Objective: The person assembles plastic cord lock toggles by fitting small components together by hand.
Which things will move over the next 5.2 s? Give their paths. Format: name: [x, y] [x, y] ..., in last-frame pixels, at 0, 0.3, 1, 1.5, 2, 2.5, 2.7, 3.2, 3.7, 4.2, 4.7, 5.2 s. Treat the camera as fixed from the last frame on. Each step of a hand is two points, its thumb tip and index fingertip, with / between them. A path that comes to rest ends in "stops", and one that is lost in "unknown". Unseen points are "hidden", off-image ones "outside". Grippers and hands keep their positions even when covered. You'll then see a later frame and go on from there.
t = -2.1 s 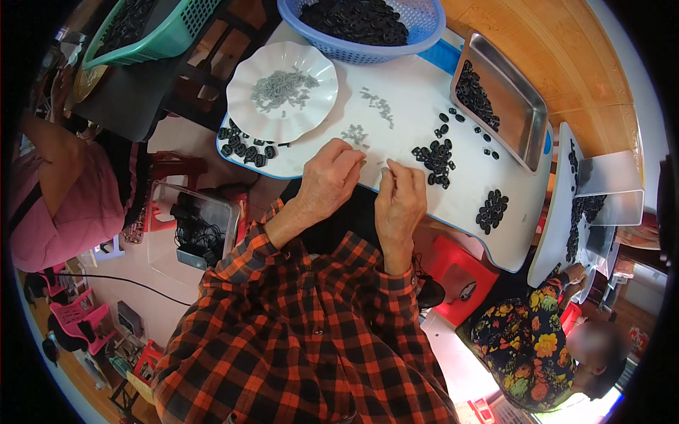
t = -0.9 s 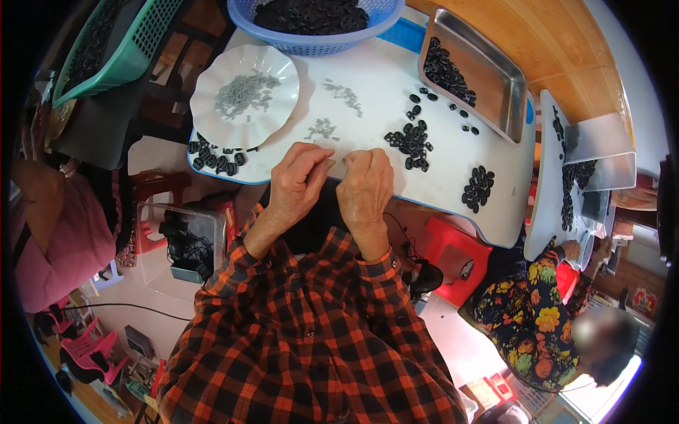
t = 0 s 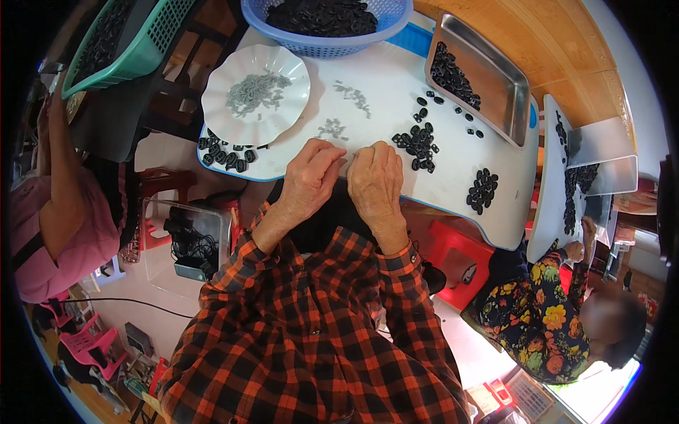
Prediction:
small black toggle plunger: hidden hidden hidden hidden hidden [409, 159] [406, 166] [359, 178] [357, 176] [355, 177] [356, 178] [361, 177]
left hand: [338, 161]/[344, 150] [341, 167]/[346, 157] [348, 163]/[350, 168] [347, 164]/[350, 168] [347, 164]/[352, 166] [344, 163]/[352, 167] [342, 164]/[353, 171] [341, 165]/[352, 178] [341, 166]/[351, 178] [342, 167]/[350, 180] [343, 171]/[349, 178] [342, 172]/[357, 176]
right hand: [361, 163]/[364, 163] [354, 170]/[360, 164] [409, 164]/[415, 153] [419, 183]/[420, 172] [412, 168]/[418, 160] [409, 164]/[415, 160] [408, 170]/[412, 168] [361, 184]/[365, 177] [359, 183]/[363, 177] [358, 182]/[361, 176] [358, 184]/[361, 179] [365, 182]/[368, 180]

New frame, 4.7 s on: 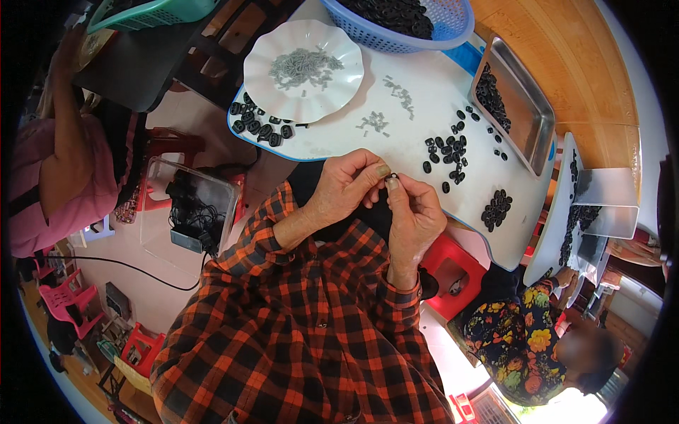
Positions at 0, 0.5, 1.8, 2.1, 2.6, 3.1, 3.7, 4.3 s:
left hand: [383, 167]/[386, 175] [383, 167]/[395, 174] [384, 172]/[391, 172] [381, 168]/[389, 169] [374, 162]/[378, 161] [375, 165]/[376, 160] [374, 162]/[380, 157] [376, 162]/[385, 165]

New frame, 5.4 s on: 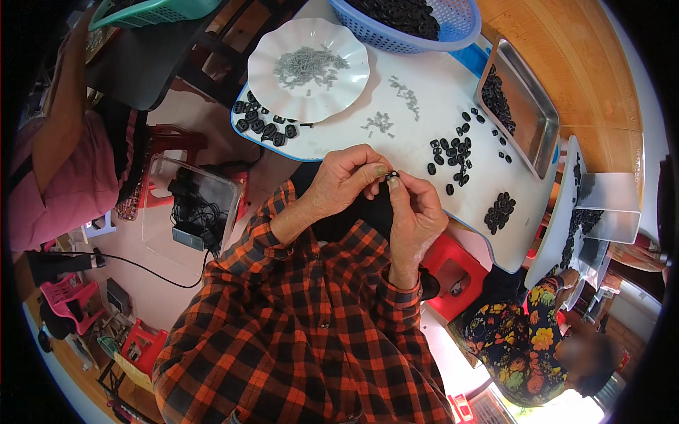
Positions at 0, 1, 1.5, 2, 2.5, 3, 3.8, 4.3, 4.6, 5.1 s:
small black toggle plunger: [393, 174] [395, 174] [397, 176] [395, 174] [394, 178] [404, 180] [422, 188] [424, 191] stops
tiny metal spring: [386, 174] [390, 174] hidden hidden hidden hidden hidden hidden hidden [422, 194]
left hand: [383, 167]/[387, 173] [385, 167]/[388, 171] [388, 170]/[390, 176] [385, 167]/[388, 173] [384, 171]/[384, 177] [384, 165]/[389, 168] [374, 147]/[374, 141] [415, 154]/[417, 147] [427, 154]/[435, 148] [419, 162]/[423, 153]
right hand: [397, 182]/[400, 177] [400, 182]/[400, 178] [399, 182]/[401, 178] [394, 182]/[397, 176] [392, 185]/[394, 180] [402, 186]/[405, 181] [422, 192]/[423, 191] [422, 195]/[424, 194] [423, 197]/[425, 195] [428, 197]/[431, 194]

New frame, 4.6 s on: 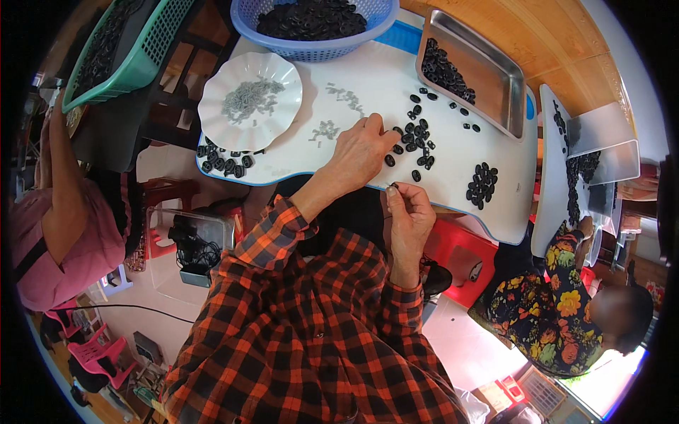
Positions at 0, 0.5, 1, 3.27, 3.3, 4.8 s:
black oval toggle housing: [398, 149] [398, 149] [398, 149] [398, 149] [398, 149] [380, 173]
small black toggle plunger: hidden [381, 154] hidden [374, 173] stops
left hand: [385, 148]/[392, 139] [378, 157]/[379, 148] [372, 158]/[375, 151] [334, 155]/[333, 147] [342, 155]/[341, 148] [375, 178]/[383, 165]
right hand: [392, 190]/[394, 188] [395, 189]/[398, 185] [397, 189]/[402, 181] [393, 192]/[396, 184] [394, 192]/[397, 184] [395, 183]/[400, 173]

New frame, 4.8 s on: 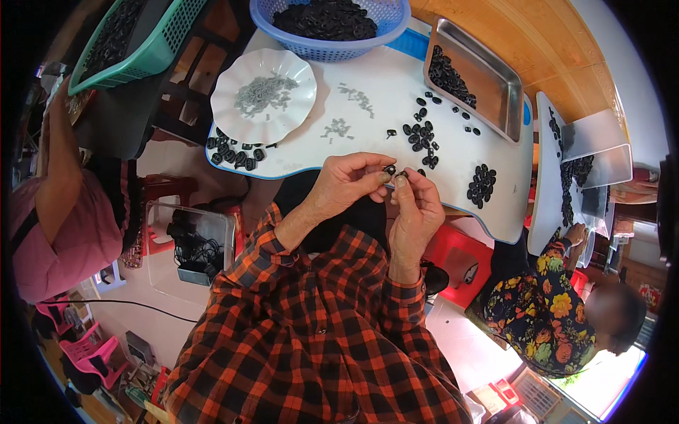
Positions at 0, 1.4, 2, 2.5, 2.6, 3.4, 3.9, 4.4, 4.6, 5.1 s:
small black toggle plunger: [402, 175] [388, 178] [385, 175] [384, 174] [385, 174] [385, 178] stops
black oval toggle housing: [389, 171] [369, 168] [374, 183] [372, 173] [374, 174] [370, 171] stops
left hand: [384, 175]/[392, 164] [361, 174]/[373, 158] [372, 192]/[378, 173] [367, 177]/[373, 165] [368, 180]/[374, 165] [364, 178]/[375, 159] [359, 177]/[373, 159] [356, 176]/[371, 159] [358, 179]/[371, 161] [364, 187]/[373, 164]
right hand: [403, 180]/[407, 171] [388, 185]/[392, 176] [386, 182]/[391, 173] [385, 181]/[389, 173] [385, 181]/[389, 173] [385, 185]/[389, 177] [381, 186]/[386, 178] stops

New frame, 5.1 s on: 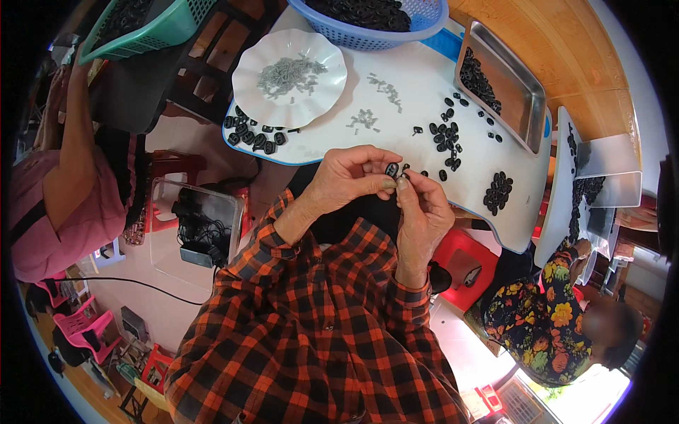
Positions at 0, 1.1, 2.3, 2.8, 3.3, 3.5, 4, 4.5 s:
black oval toggle housing: [392, 170] [390, 178] [386, 185] [385, 198] [380, 187] [380, 188] [375, 192] [373, 193]
left hand: [389, 182]/[399, 160] [388, 187]/[398, 169] [380, 192]/[391, 177] [380, 204]/[391, 191] [377, 199]/[388, 178] [378, 201]/[386, 178] [373, 204]/[381, 186] [371, 205]/[379, 189]
right hand: [404, 183]/[407, 175] [399, 185]/[401, 178] [390, 191]/[393, 188] [388, 202]/[392, 201] [392, 191]/[388, 191] [391, 193]/[388, 193] [385, 194]/[382, 201] [386, 195]/[378, 202]

